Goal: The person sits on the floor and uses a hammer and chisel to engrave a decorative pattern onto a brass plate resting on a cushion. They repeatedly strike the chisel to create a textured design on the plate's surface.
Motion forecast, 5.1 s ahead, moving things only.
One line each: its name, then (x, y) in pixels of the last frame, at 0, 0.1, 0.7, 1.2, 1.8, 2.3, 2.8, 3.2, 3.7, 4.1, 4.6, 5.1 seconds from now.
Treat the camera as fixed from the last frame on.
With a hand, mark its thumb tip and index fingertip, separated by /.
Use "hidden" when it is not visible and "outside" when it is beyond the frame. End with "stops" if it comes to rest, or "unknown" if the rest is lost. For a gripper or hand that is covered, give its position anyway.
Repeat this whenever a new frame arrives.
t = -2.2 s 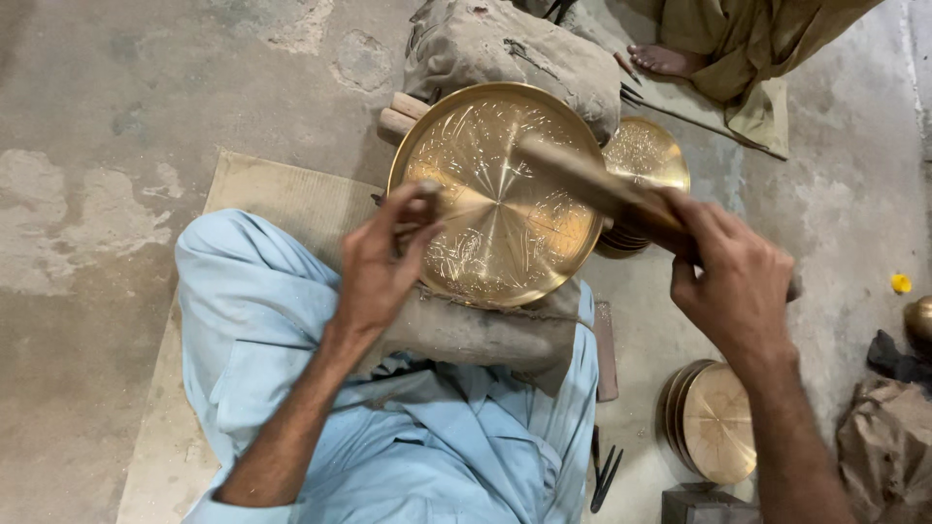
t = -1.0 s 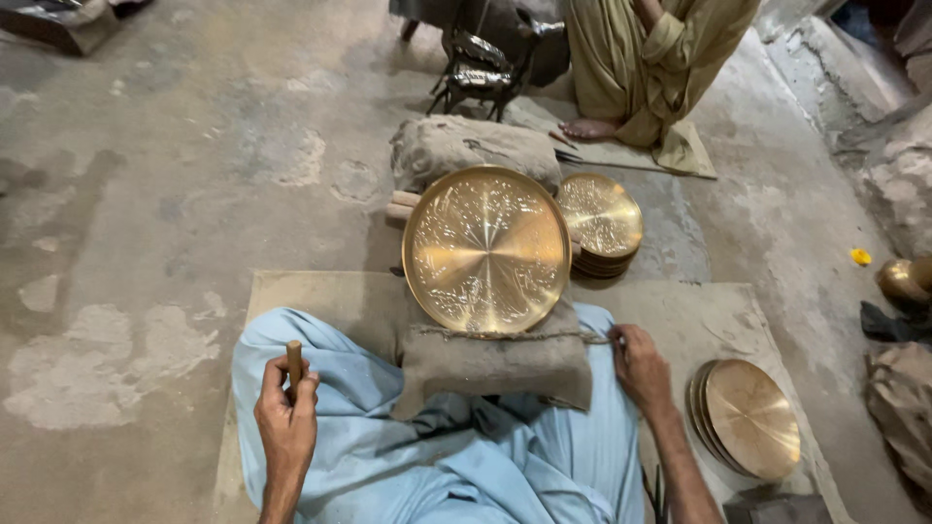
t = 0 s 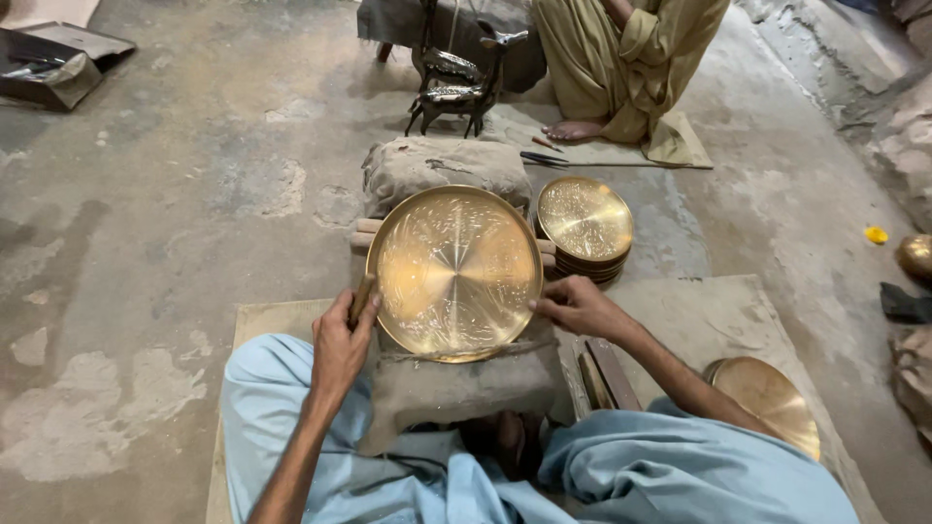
large engraved brass plate: (454, 274) (455, 273) (439, 290) (439, 290) (439, 290) (439, 290) (439, 290) (439, 290) (463, 284) (467, 269) stops
small chisel: (361, 300) (367, 316) (324, 349) (282, 394) (276, 409) (270, 424) (322, 354) (334, 337) (350, 315) (358, 305) (337, 318) (316, 332)
wooden mallet stick: (613, 376) (613, 376) (613, 376) (585, 363) hidden hidden hidden hidden hidden hidden hidden hidden
knotted rope: (459, 357) (459, 357) (459, 357) (459, 357) (459, 357) (459, 357) (459, 357) (459, 357) (459, 357) (459, 357) (461, 346) (435, 330)
left hand: (379, 301)/(367, 308) (387, 315)/(370, 321) (345, 336)/(348, 345) (308, 374)/(307, 388) outside (301, 405)/(306, 406) (330, 340)/(349, 348) (359, 336)/(386, 358) (368, 302)/(367, 316) (382, 297)/(377, 299) (372, 348)/(378, 325) (338, 318)/(348, 322)
right hand: (532, 301)/(538, 309) (540, 285)/(540, 293) (514, 379)/(546, 282) (562, 366)/(572, 324) (608, 433)/(615, 407) (609, 433)/(608, 412) (602, 373)/(597, 356) (538, 309)/(512, 311) (547, 312)/(547, 319) (549, 292)/(550, 304) (555, 300)/(552, 305) (554, 299)/(551, 306)

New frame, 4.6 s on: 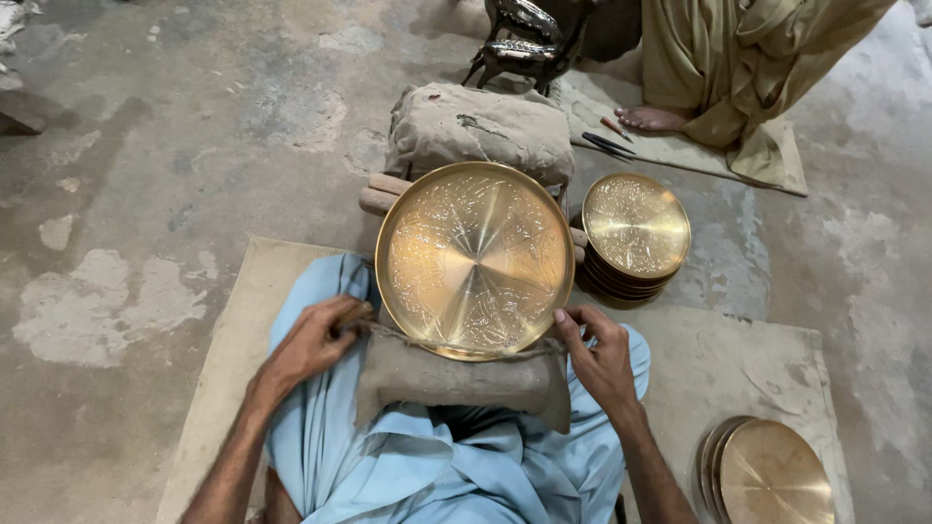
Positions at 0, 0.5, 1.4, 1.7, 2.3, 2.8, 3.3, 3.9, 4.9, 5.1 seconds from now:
small chisel: (320, 289) (297, 300) (199, 279) (266, 218) (236, 301) (340, 296) (341, 292) (328, 252) (421, 241) (408, 241)
wooden mallet stick: hidden hidden hidden hidden hidden hidden hidden hidden (761, 369) (665, 296)
knotted rope: (444, 346) (419, 322) (375, 324) (390, 304) (405, 340) (416, 337) stops
left hand: (353, 325)/(364, 302) (322, 289)/(334, 293) (236, 275)/(208, 304) (291, 226)/(267, 231) (258, 307)/(250, 311) (370, 291)/(365, 304) (371, 293)/(371, 291) (343, 256)/(330, 245) (428, 268)/(417, 227) (422, 264)/(404, 226)
right hand: (561, 314)/(558, 316) (560, 311)/(557, 317) (568, 304)/(564, 313) (568, 301)/(562, 310) (562, 312)/(559, 333) (550, 304)/(540, 324) (551, 306)/(542, 303) (587, 468)/(614, 453) (714, 406)/(735, 379) (645, 341)/(675, 296)

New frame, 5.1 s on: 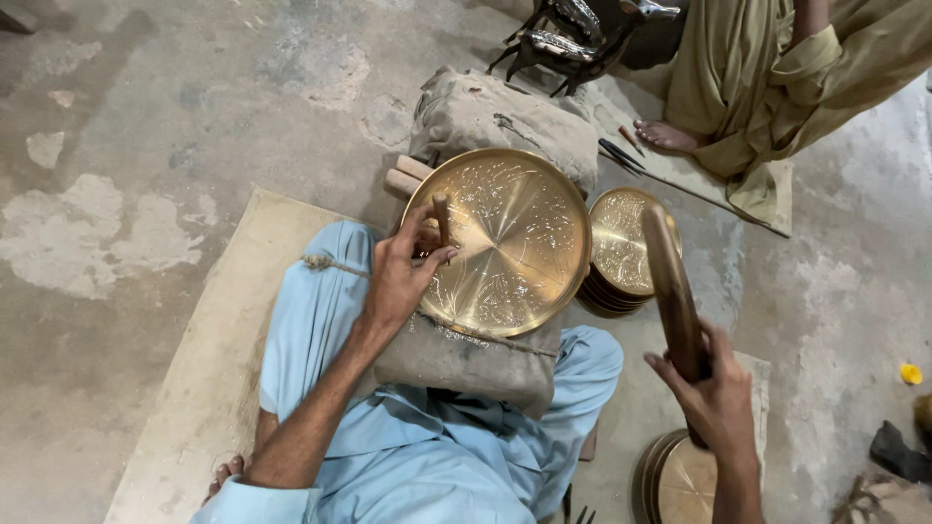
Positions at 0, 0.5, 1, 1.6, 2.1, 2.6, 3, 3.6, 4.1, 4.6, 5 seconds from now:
wooden mallet stick: (679, 320) (572, 222) (557, 197) (571, 211) (570, 212) (568, 202) (569, 213) (572, 225) (570, 231) (575, 236) (578, 225)
left hand: (453, 249)/(442, 206) (452, 251)/(439, 211) (447, 249)/(438, 210) (451, 253)/(443, 212) (450, 257)/(447, 216) (450, 258)/(449, 217) (451, 263)/(451, 218) (449, 263)/(452, 222) (448, 265)/(448, 226) (443, 263)/(441, 225) (443, 248)/(432, 208)
right hand: (653, 360)/(688, 322) (597, 258)/(585, 197) (587, 230)/(560, 175) (590, 225)/(560, 179) (594, 230)/(562, 180) (600, 243)/(577, 184) (594, 246)/(572, 190) (588, 248)/(572, 187) (590, 250)/(570, 189) (597, 251)/(570, 191) (604, 258)/(578, 196)

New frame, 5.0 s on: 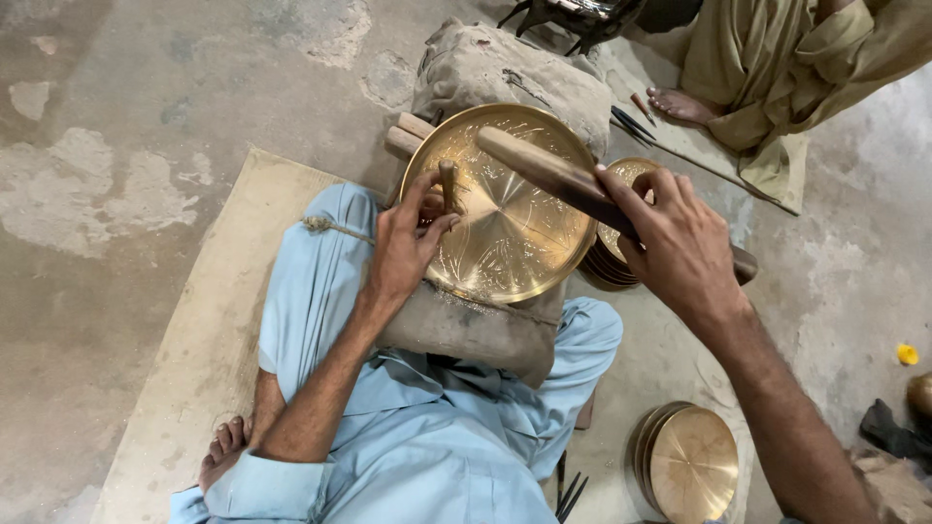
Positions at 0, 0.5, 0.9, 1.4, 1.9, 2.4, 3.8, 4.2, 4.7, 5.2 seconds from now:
small chisel: (447, 188) (450, 191) (457, 191) (459, 190) (461, 197) (467, 198) (449, 197) (460, 181) stops
wooden mallet stick: (601, 199) (582, 169) (595, 181) (592, 187) (591, 195) (592, 203) (592, 197) (602, 199) (607, 173) (596, 166)
left hand: (455, 216)/(446, 172) (459, 216)/(447, 171) (460, 218)/(452, 178) (460, 220)/(451, 177) (461, 225)/(455, 180) (460, 228)/(463, 183) (445, 222)/(443, 183) (456, 217)/(459, 170) stops
right hand: (625, 236)/(605, 168) (612, 210)/(599, 145) (614, 198)/(591, 137) (613, 209)/(592, 148) (618, 217)/(596, 152) (617, 226)/(604, 163) (627, 225)/(596, 168) (634, 234)/(604, 167) (625, 223)/(614, 157) (621, 209)/(600, 141)

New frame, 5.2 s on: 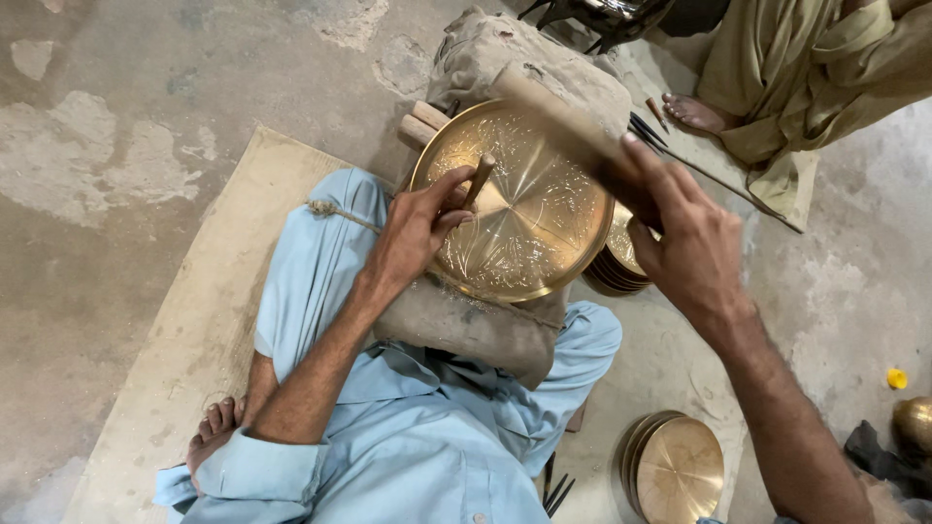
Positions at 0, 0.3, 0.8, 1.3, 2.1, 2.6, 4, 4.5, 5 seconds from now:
small chisel: (478, 182) (475, 182) (472, 178) (467, 183) (454, 178) (442, 185) (447, 182) (431, 188) (437, 186)
wooden mallet stick: (619, 172) (618, 159) (615, 157) (608, 168) (618, 198) (581, 147) (600, 156) (593, 157) (600, 167)
left hand: (470, 214)/(476, 169) (467, 213)/(473, 171) (463, 214)/(466, 166) (460, 218)/(460, 174) (462, 207)/(453, 163) (455, 212)/(436, 173) (456, 210)/(441, 167) (452, 211)/(428, 183) (455, 210)/(435, 181)
right hand: (640, 216)/(626, 146) (638, 219)/(627, 152) (637, 209)/(618, 154) (628, 213)/(609, 148) (648, 209)/(604, 157) (620, 175)/(580, 114) (620, 169)/(573, 118) (596, 163)/(540, 121) (618, 182)/(556, 134)

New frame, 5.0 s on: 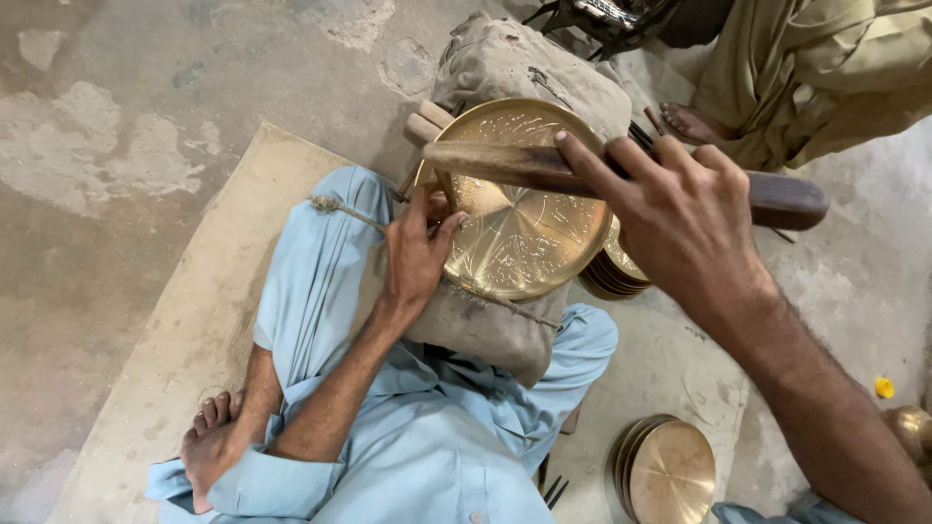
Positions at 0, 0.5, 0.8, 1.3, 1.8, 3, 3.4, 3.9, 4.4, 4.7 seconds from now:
small chisel: (447, 189) (462, 186) (460, 185) (450, 191) (440, 195) (452, 192) (439, 204) (438, 207) (449, 195) (452, 197)
wooden mallet stick: (612, 176) (600, 144) (597, 166) (591, 162) (581, 171) (594, 166) (594, 184) (599, 191) (607, 176) (619, 176)
right hand: (629, 191)/(571, 142) (641, 180)/(606, 115) (629, 187)/(595, 126) (612, 184)/(573, 129) (599, 186)/(562, 131) (616, 179)/(572, 128) (587, 192)/(550, 133) (581, 201)/(543, 141) (626, 185)/(566, 136) (615, 184)/(573, 129)

